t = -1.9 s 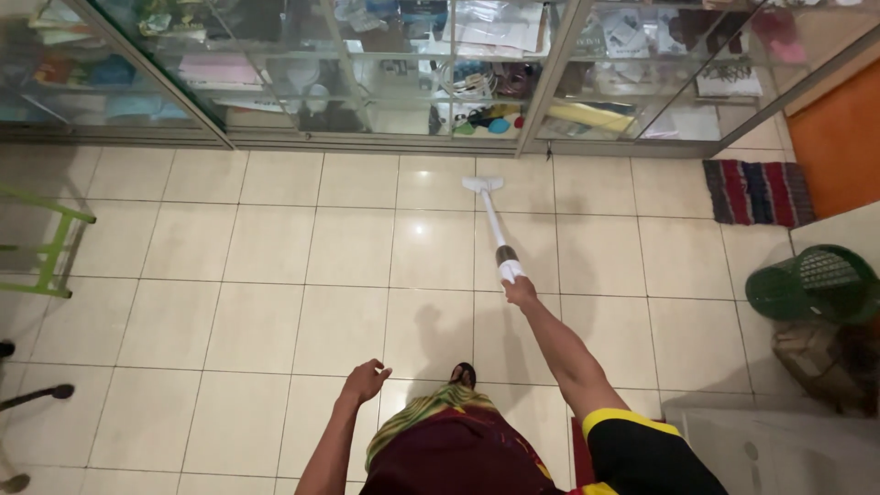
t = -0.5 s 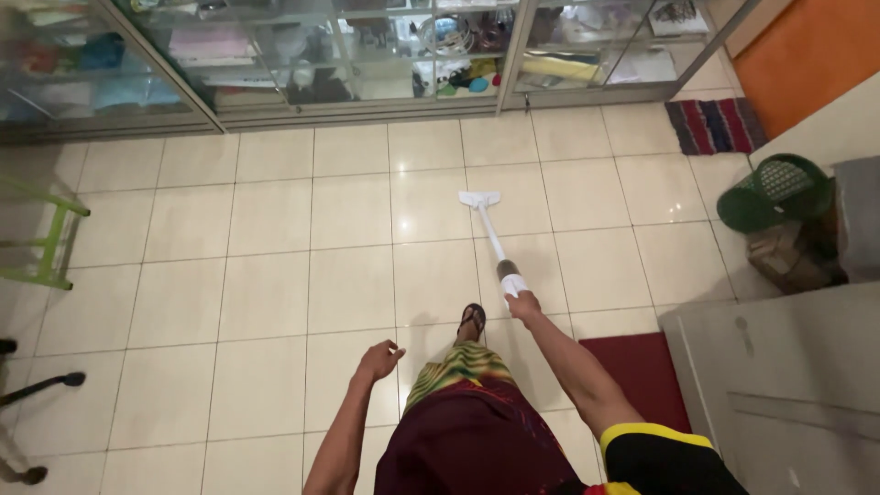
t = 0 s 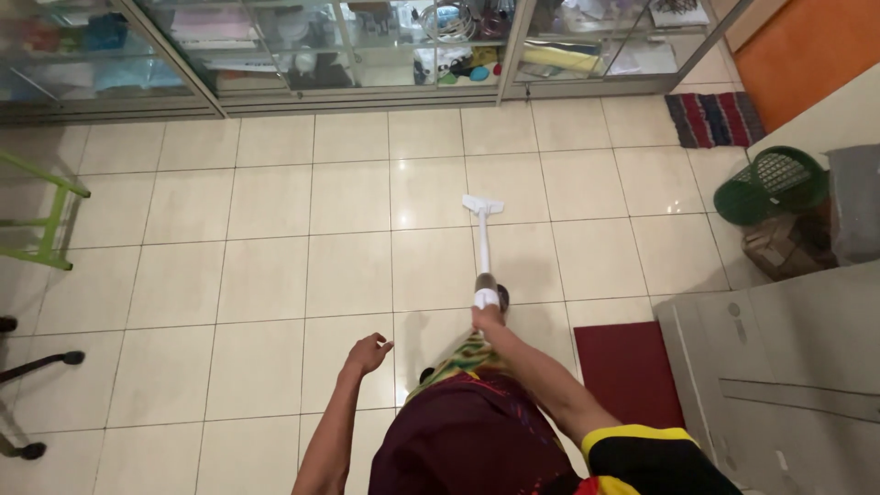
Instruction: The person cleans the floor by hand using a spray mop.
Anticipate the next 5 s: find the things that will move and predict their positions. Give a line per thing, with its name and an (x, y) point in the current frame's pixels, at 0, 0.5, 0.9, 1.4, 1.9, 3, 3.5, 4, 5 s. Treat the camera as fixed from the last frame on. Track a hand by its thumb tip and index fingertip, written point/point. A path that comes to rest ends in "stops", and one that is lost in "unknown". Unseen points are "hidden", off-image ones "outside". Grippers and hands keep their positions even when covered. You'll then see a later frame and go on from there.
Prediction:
white stick spray mop: (485, 258) (476, 246) (490, 229) (512, 196) (534, 161) (551, 195) (555, 240) (555, 279) (543, 232)
left hand: (396, 340)/(385, 338) (389, 334)/(378, 333) (397, 317)/(385, 317) (421, 282)/(409, 283) (428, 264)/(415, 266) (447, 278)/(434, 279) (432, 314)/(419, 312) (442, 342)/(430, 338) (440, 310)/(427, 309)
right hand: (470, 302)/(477, 314) (443, 280)/(446, 291) (460, 261)/(462, 273) (495, 234)/(499, 244) (528, 197)/(535, 208) (559, 230)/(568, 236) (563, 279)/(570, 286) (565, 330)/(576, 332) (524, 272)/(525, 285)

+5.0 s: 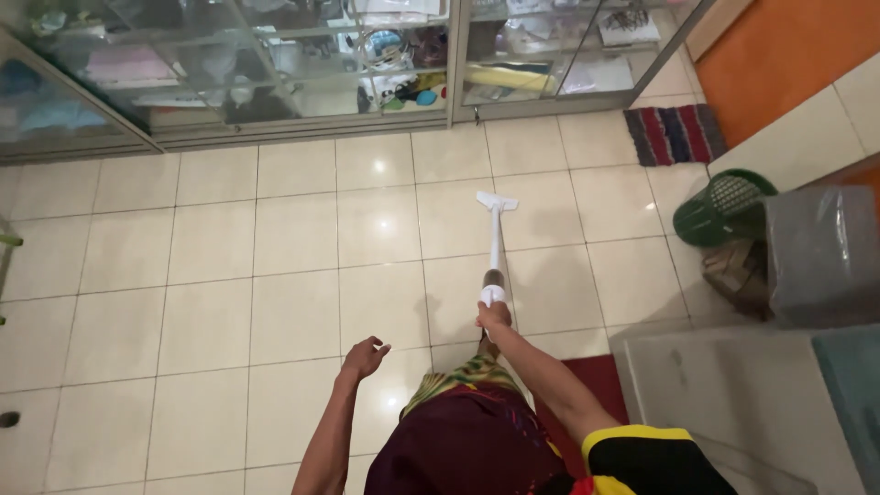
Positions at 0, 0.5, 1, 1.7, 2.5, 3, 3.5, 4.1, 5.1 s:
white stick spray mop: (495, 257) (510, 215) (521, 187) (521, 193) (537, 260) (541, 283) (538, 277) (527, 241) (515, 177)
left hand: (392, 343)/(381, 342) (418, 300)/(407, 299) (428, 285)/(416, 286) (425, 296)/(413, 296) (419, 340)/(408, 335) (420, 363)/(409, 358) (405, 378)/(393, 375) (416, 353)/(405, 351) (420, 342)/(407, 346)
right hand: (477, 299)/(480, 312) (505, 254)/(509, 268) (523, 223)/(529, 234) (528, 230)/(538, 235) (546, 300)/(555, 305) (554, 328)/(563, 330) (548, 323)/(557, 326) (533, 283)/(544, 285) (518, 210)/(530, 220)

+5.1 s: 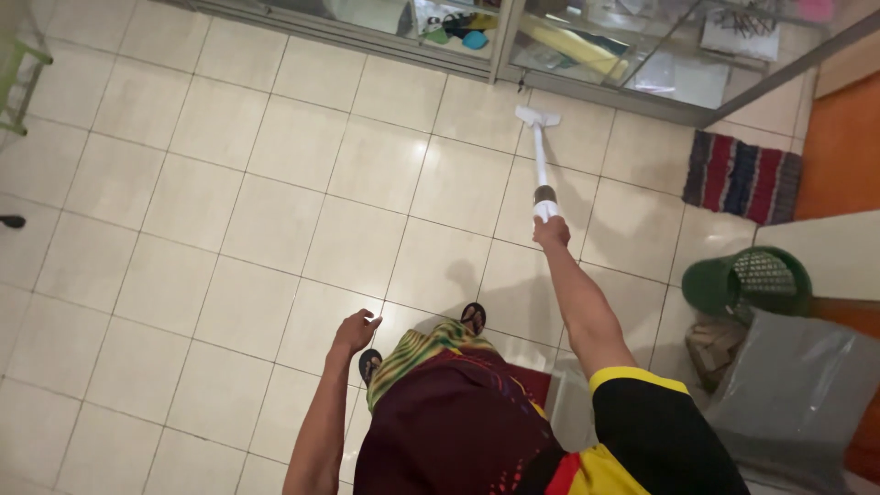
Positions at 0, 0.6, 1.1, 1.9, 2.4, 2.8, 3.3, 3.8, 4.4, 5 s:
white stick spray mop: (542, 175) (544, 189) (551, 227) (546, 279) (537, 313) (504, 327) (472, 352) (464, 366) (446, 401) (438, 411)
left hand: (383, 316)/(372, 314) (378, 327)/(368, 324) (373, 335)/(363, 330) (370, 349)/(362, 340) (365, 361)/(357, 351) (357, 378)/(350, 368) (330, 414)/(324, 403) (329, 412)/(323, 400) (304, 457)/(300, 443) (297, 462)/(292, 448)
right hand: (532, 213)/(541, 226) (537, 227)/(553, 237) (550, 264)/(566, 273) (547, 320)/(561, 326) (534, 360)/(546, 364) (498, 376)/(511, 377) (464, 407)/(480, 407) (460, 422)/(476, 421) (444, 458)/(461, 456) (443, 481)/(462, 475)

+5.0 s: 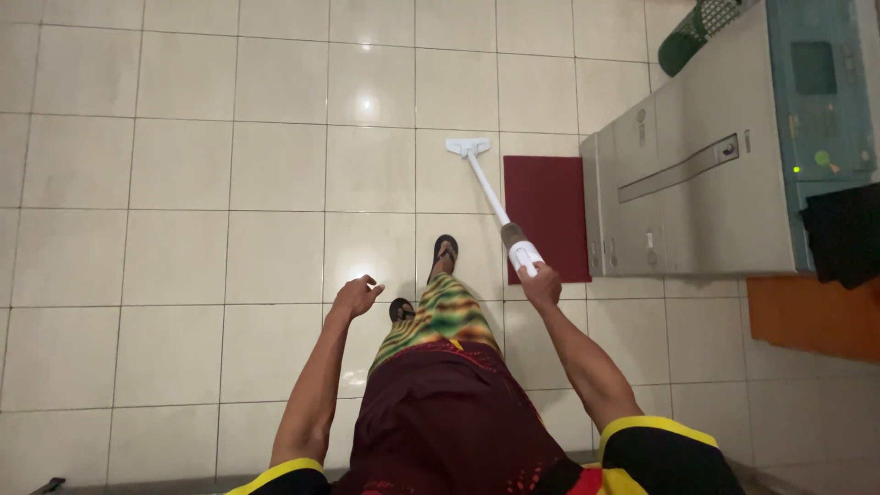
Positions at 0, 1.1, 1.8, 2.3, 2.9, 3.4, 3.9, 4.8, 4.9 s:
white stick spray mop: (500, 212) (495, 154) (483, 107) (479, 129) (482, 195) (471, 262) (468, 312) (468, 241) (468, 227)
left hand: (384, 285)/(373, 282) (386, 268)/(373, 267) (377, 263)/(364, 264) (377, 270)/(366, 271) (377, 312)/(365, 308) (363, 371)/(352, 365) (349, 415)/(338, 409) (355, 367)/(344, 368) (358, 355)/(347, 357)
right hand: (520, 263)/(532, 260) (509, 200)/(519, 200) (481, 152)/(493, 151) (479, 176)/(491, 171) (488, 238)/(500, 231) (479, 306)/(487, 299) (475, 363)/(486, 354) (473, 290)/(488, 282) (476, 276)/(491, 269)

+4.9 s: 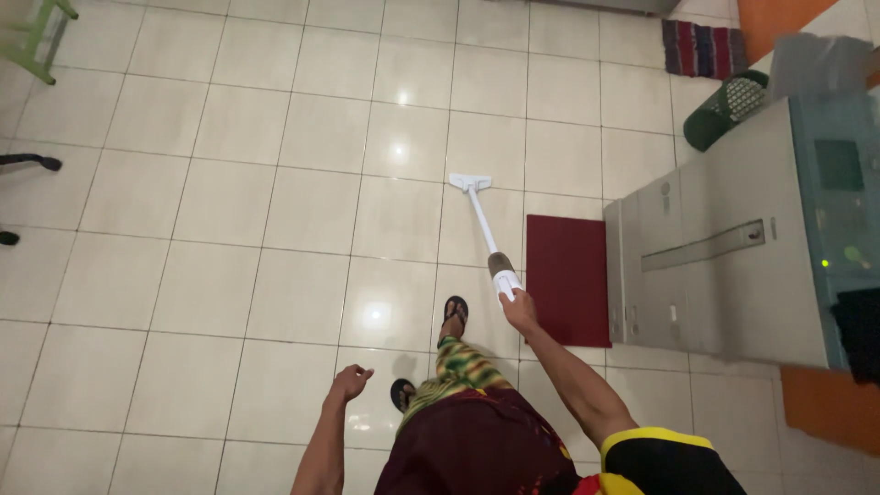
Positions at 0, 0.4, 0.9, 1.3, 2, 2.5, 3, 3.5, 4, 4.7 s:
white stick spray mop: (491, 243) (495, 204) (492, 178) (491, 183) (485, 246) (479, 303) (475, 326) (471, 309) (465, 252) (464, 177)
left hand: (378, 365)/(366, 369) (395, 329)/(384, 334) (401, 319)/(391, 326) (398, 327)/(388, 333) (371, 359)/(361, 363) (359, 390)/(350, 391) (355, 400)/(346, 400) (350, 398)/(341, 400) (346, 352)/(337, 357) (367, 292)/(358, 298)
right hand: (497, 289)/(511, 285) (504, 245)/(516, 243) (493, 212)/(504, 215) (491, 217)/(501, 223) (488, 282)/(500, 284) (488, 346)/(499, 344) (482, 375)/(494, 370) (478, 358)/(491, 353) (472, 297)/(485, 294) (470, 213)/(483, 214)

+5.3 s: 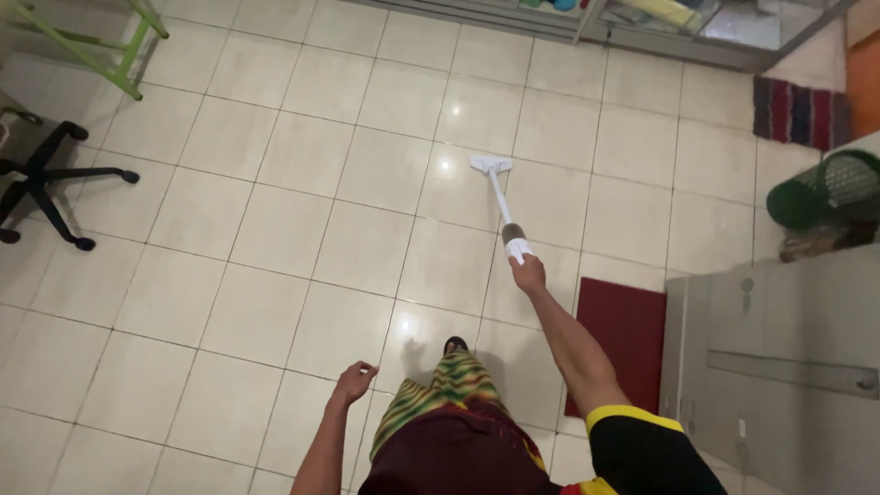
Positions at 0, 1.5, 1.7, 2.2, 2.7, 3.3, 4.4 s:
white stick spray mop: (506, 216) (457, 334) (450, 343) (446, 337) (453, 299) (458, 228) (454, 213)
left hand: (384, 363)/(374, 365) (321, 413)/(313, 407) (321, 413)/(313, 405) (323, 403)/(316, 396) (326, 392)/(316, 388) (328, 352)/(319, 353) (291, 365)/(283, 369)
right hand: (505, 252)/(520, 252) (461, 380)/(476, 377) (454, 396)/(467, 391) (452, 394)/(467, 387) (455, 349)/(469, 346) (457, 269)/(469, 270) (452, 250)/(465, 253)

